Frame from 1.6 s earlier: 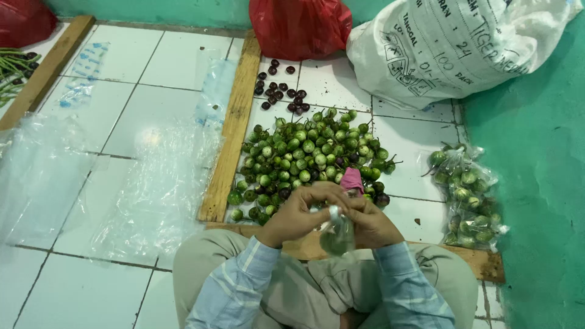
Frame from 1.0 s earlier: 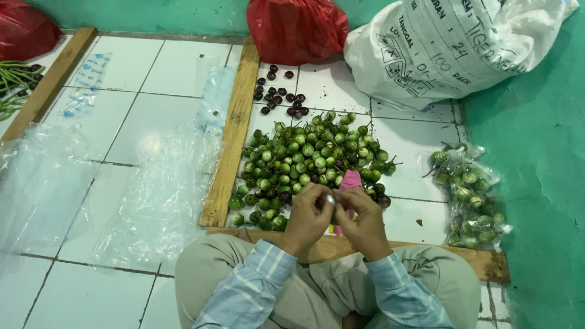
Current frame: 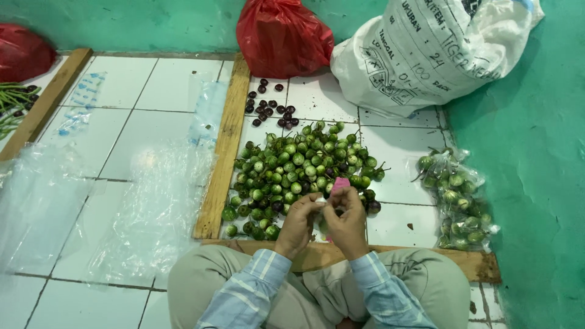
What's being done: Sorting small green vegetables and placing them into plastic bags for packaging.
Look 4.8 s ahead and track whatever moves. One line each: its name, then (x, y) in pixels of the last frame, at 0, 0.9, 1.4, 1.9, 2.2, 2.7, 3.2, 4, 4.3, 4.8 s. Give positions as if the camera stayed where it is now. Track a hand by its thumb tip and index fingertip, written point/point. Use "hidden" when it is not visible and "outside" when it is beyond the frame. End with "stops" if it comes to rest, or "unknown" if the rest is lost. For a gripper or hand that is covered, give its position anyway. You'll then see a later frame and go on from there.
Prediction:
small clear plastic bag of green eggplants: (321, 216) (316, 218) (320, 223) (317, 223) (342, 217) (400, 200) (467, 209) (474, 216) (469, 214) (469, 214)
pink cloth with yellow trim: (341, 187) (341, 187) (341, 187) (341, 187) (341, 187) (341, 187) (341, 187) (341, 187) (341, 187) (331, 205)
left hand: (324, 203)/(325, 204) (322, 200)/(321, 208) (323, 204)/(323, 209) (322, 202)/(322, 206) (356, 195)/(354, 200) (416, 216)/(413, 190) (480, 207)/(458, 191) (464, 212)/(444, 197) (402, 219)/(398, 208) (290, 256)/(282, 243)
right hand: (325, 205)/(332, 195) (323, 210)/(322, 208) (324, 212)/(326, 211) (330, 211)/(333, 207) (358, 202)/(362, 204) (432, 193)/(425, 196) (501, 211)/(501, 213) (470, 201)/(472, 200) (429, 186)/(433, 185) (320, 211)/(338, 180)

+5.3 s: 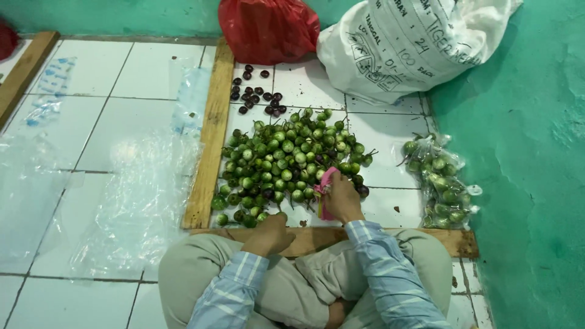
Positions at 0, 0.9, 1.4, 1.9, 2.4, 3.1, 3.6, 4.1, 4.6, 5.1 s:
pink cloth with yellow trim: (326, 190) (305, 230) (305, 229) (317, 194) (341, 181) (334, 186) (326, 189) (341, 180) (335, 187) (327, 188)
left hand: (293, 238)/(284, 228) (278, 214)/(269, 212) (270, 198)/(262, 189) (311, 210)/(308, 180) (313, 189)/(312, 175) (319, 183)/(326, 183) (314, 190)/(316, 185) (315, 183)/(317, 175) (323, 190)/(324, 183) (314, 189)/(313, 181)
right hand: (326, 196)/(332, 180) (300, 237)/(318, 214) (304, 243)/(307, 223) (315, 188)/(319, 171) (348, 167)/(336, 168) (330, 173)/(324, 187) (313, 186)/(323, 181) (349, 168)/(338, 179) (339, 175)/(331, 194) (317, 188)/(325, 174)

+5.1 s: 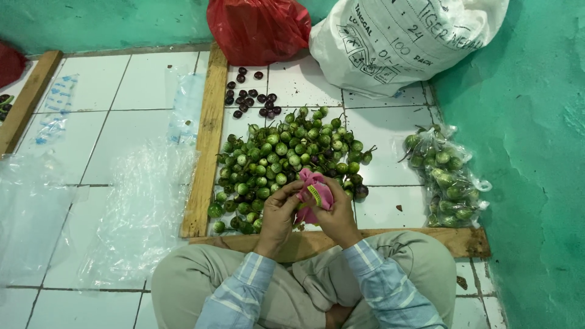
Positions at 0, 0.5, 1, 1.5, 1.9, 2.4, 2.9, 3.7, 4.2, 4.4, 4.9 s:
pink cloth with yellow trim: (314, 194) (328, 187) (319, 192) (316, 195) (312, 197) (320, 192) (326, 194) (350, 185) (354, 187) (358, 184) (358, 181)
small dark purple eggplant: (307, 186) (308, 185) hidden hidden hidden hidden (309, 192) (301, 226) (296, 243) (295, 249) (294, 249)
left hand: (301, 194)/(301, 186) (299, 190)/(301, 181) (306, 194)/(306, 187) (306, 197)/(307, 188) (297, 188)/(298, 181) (304, 192)/(298, 179) (312, 199)/(309, 186) (299, 238)/(291, 243) (304, 248)/(289, 247) (297, 236)/(283, 235) (266, 214)/(257, 226)
right hand: (302, 195)/(309, 180) (329, 176)/(323, 180) (316, 188)/(316, 182) (307, 189)/(310, 181) (302, 196)/(305, 176) (310, 192)/(315, 175) (318, 187)/(319, 182) (340, 177)/(347, 173) (344, 177)/(351, 171) (350, 174)/(356, 171) (362, 166)/(355, 165)

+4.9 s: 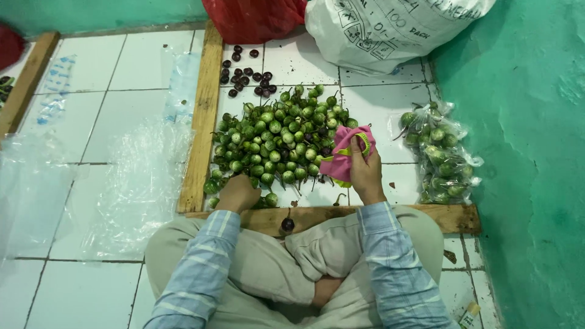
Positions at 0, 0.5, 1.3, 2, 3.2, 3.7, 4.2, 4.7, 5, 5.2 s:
pink cloth with yellow trim: (346, 154) (338, 151) (349, 143) (319, 155) (300, 167) (305, 165) (297, 171) (304, 172) (317, 160) (308, 156)
small round green eggplant: hidden hidden hidden hidden hidden hidden hidden (288, 181) (285, 178) (285, 166)
left hand: (259, 190)/(250, 201) (283, 183)/(287, 173) (313, 179)/(312, 167) (317, 159)/(317, 151) (286, 157)/(293, 162) (297, 163)/(297, 164) (293, 168)/(299, 175) (300, 186)/(301, 177) (300, 179)/(298, 176) (296, 161)/(296, 157)
right hand: (350, 138)/(344, 138) (345, 136)/(339, 142) (365, 128)/(356, 129) (305, 157)/(306, 151) (299, 168)/(298, 152) (308, 160)/(305, 167) (295, 174)/(293, 156) (298, 178)/(301, 156) (314, 155)/(313, 150) (303, 153)/(300, 142)

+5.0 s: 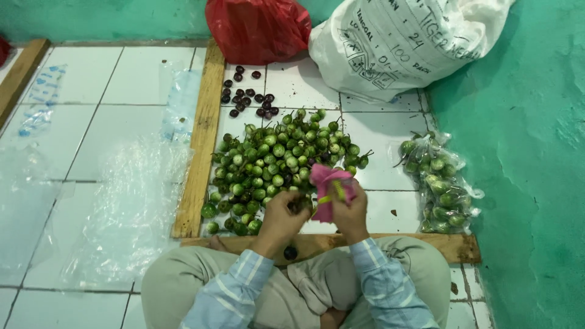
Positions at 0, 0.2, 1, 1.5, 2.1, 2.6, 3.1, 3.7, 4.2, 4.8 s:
pink cloth with yellow trim: (330, 190) (323, 187) (335, 191) (341, 193) (342, 189) (342, 188) (346, 185) (341, 186) (312, 209) (299, 215)
small dark purple eggplant: (291, 253) (291, 253) (291, 253) (291, 253) (293, 251) (308, 229) (338, 225) stops
small round green eggplant: (294, 207) (294, 193) (273, 217) hidden hidden hidden hidden hidden hidden (287, 251)
left hand: (310, 208)/(307, 204) (307, 189)/(305, 184) (286, 224)/(277, 218) (281, 250)/(272, 246) (289, 258)/(289, 234) (303, 233)/(308, 222) (305, 206)/(303, 196) (311, 194)/(305, 177) (313, 225)/(303, 184) (295, 197)/(303, 202)
right hand: (327, 184)/(326, 179) (319, 184)/(315, 173) (336, 181)/(336, 185) (336, 181)/(337, 183) (338, 180)/(338, 178) (336, 178)/(336, 178) (349, 173)/(344, 174) (343, 175)/(339, 172) (310, 210)/(307, 198) (295, 221)/(292, 195)

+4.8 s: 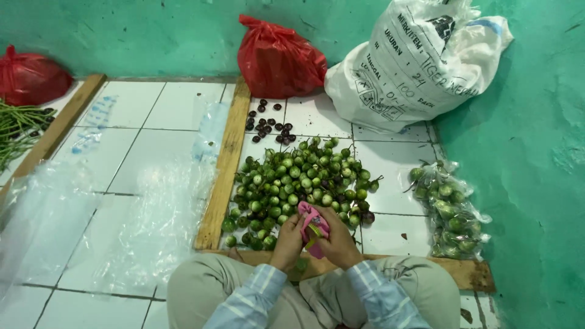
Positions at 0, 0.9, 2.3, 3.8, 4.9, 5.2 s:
pink cloth with yellow trim: (313, 226) (306, 236) (343, 215) (350, 211) (358, 206) (372, 199)
left hand: (309, 211)/(317, 216) (304, 225)/(308, 232) (297, 254)/(283, 256) (290, 240)/(284, 241) (306, 220)/(298, 214) (305, 216)/(300, 215)
right hand: (309, 230)/(306, 207) (315, 246)/(302, 220) (339, 209)/(342, 203) (356, 196)/(350, 200) (368, 191)/(357, 198) (391, 188)/(379, 192)

